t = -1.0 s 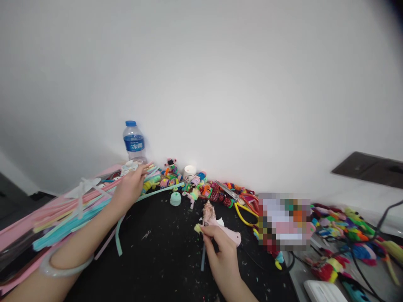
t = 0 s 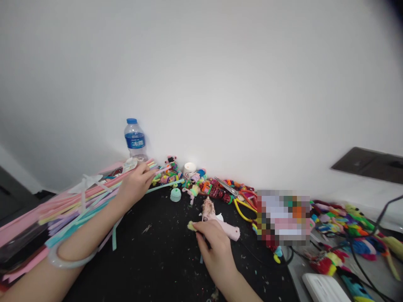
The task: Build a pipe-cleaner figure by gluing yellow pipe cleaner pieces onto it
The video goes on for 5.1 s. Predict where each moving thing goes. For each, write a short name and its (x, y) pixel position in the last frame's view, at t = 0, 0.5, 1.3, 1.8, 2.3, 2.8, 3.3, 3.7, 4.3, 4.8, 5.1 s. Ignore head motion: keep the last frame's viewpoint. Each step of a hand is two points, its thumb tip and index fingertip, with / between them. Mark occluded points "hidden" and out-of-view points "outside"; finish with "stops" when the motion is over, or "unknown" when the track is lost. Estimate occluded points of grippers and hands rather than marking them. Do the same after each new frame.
lilac pipe cleaner: hidden (141, 214) (190, 221) (232, 256) (222, 253) (212, 259) (216, 260) (214, 261) (224, 254) (230, 258) (234, 255)
mint green pipe cleaner: hidden hidden (163, 190) (140, 200) stops
left hand: (156, 175)/(157, 175) (190, 222)/(188, 221) (183, 214)/(178, 219) (174, 197)/(173, 203) (188, 219)/(186, 226) (191, 225)/(186, 232) (193, 229)/(190, 237) (192, 230)/(186, 239) (191, 224)/(192, 240) (193, 226)/(189, 234) (189, 213)/(187, 225)
right hand: (201, 233)/(191, 227) (199, 234)/(196, 223) (213, 217)/(208, 227) (215, 220)/(225, 245) (207, 223)/(211, 247) (191, 243)/(195, 237) (202, 231)/(204, 248) (202, 232)/(202, 247) (203, 227)/(204, 247) (202, 231)/(203, 249) (207, 224)/(208, 242)

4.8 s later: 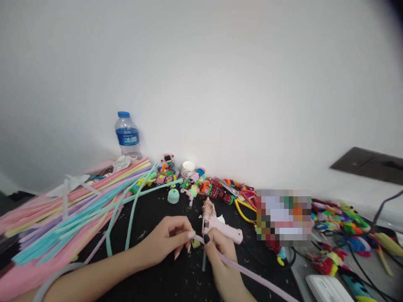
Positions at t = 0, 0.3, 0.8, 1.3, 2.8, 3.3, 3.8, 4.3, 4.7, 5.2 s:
lilac pipe cleaner: (238, 267) (243, 263) (213, 262) (195, 258) (168, 255) (169, 254) (169, 255) (167, 255) (163, 257) (162, 258)
left hand: (196, 232)/(191, 241) (191, 218)/(188, 231) (192, 219)/(192, 227) (184, 206)/(186, 213) (186, 225)/(177, 232) (186, 222)/(181, 232) (185, 219)/(177, 234) (181, 215)/(170, 227) (182, 218)/(168, 230) (181, 219)/(168, 229)
right hand: (206, 238)/(207, 257) (211, 230)/(213, 249) (207, 252)/(200, 248) (222, 234)/(219, 215) (211, 227)/(206, 219) (211, 228)/(208, 227) (212, 225)/(208, 218) (213, 224)/(209, 222) (212, 226)/(210, 228) (211, 229)/(208, 229)

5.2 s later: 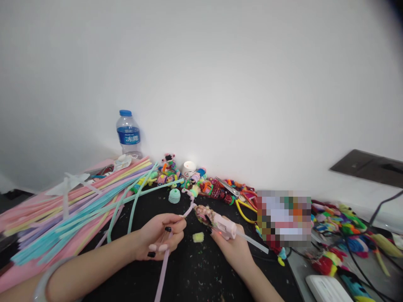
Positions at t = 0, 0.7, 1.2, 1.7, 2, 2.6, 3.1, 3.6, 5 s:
right hand: (213, 230)/(210, 230) (215, 227)/(211, 222) (214, 228)/(210, 222) (214, 227)/(210, 224) (215, 228)/(209, 222) (215, 229)/(211, 223) (214, 228)/(210, 221) (214, 231)/(209, 228) (214, 230)/(210, 226)

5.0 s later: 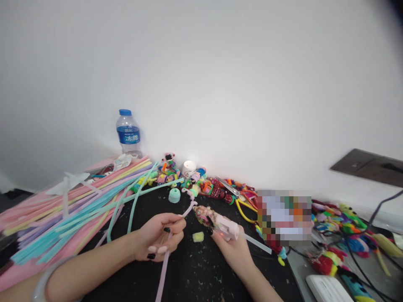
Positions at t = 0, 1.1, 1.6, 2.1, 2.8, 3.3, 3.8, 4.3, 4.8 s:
lilac pipe cleaner: (166, 258) (168, 257) (168, 257) (160, 258) (159, 257) (170, 254) (159, 260) stops
pink hot glue gun: (221, 222) (221, 221) (220, 219) (215, 220) (214, 216) stops
left hand: (183, 218)/(168, 229) (183, 216)/(170, 228) (182, 215)/(169, 228) (182, 220)/(165, 230) (187, 227)/(183, 241) (194, 226)/(199, 235) (196, 234)/(193, 246) stops
right hand: (214, 229)/(210, 225) (214, 227)/(211, 225) (218, 226)/(216, 223) (227, 230)/(221, 215) (215, 227)/(204, 222) (223, 221)/(223, 231) (215, 226)/(208, 231) (208, 227)/(198, 229) (208, 229)/(198, 232)

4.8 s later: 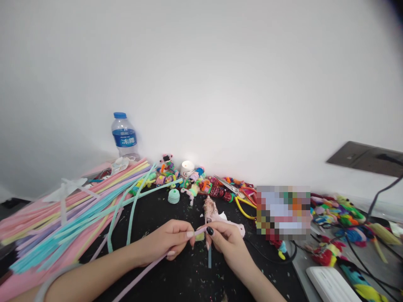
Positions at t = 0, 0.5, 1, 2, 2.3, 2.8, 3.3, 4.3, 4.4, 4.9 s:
right hand: (207, 228)/(198, 231) (206, 227)/(196, 232) (206, 226)/(201, 239) (205, 227)/(198, 235) (205, 227)/(198, 233) (205, 228)/(198, 235) (204, 229)/(198, 234) (208, 228)/(199, 225) (208, 228)/(200, 226) (209, 230)/(200, 230)

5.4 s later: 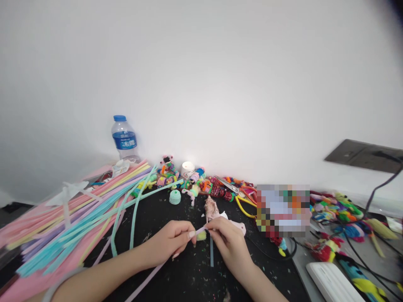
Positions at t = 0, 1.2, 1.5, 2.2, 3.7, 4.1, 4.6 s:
lilac pipe cleaner: (160, 266) (169, 281) (169, 277) (171, 258) (180, 257) stops
pink hot glue gun: (214, 213) (214, 213) (214, 213) (213, 219) (222, 221) stops
left hand: (196, 231)/(194, 245) (195, 243)/(191, 255) (196, 236)/(191, 249) (191, 218)/(193, 227) stops
right hand: (212, 230)/(205, 232) (209, 235)/(204, 238) (210, 234)/(203, 235) (225, 221)/(220, 213) (217, 225)/(217, 229) (217, 225)/(219, 231) (217, 225)/(223, 233)

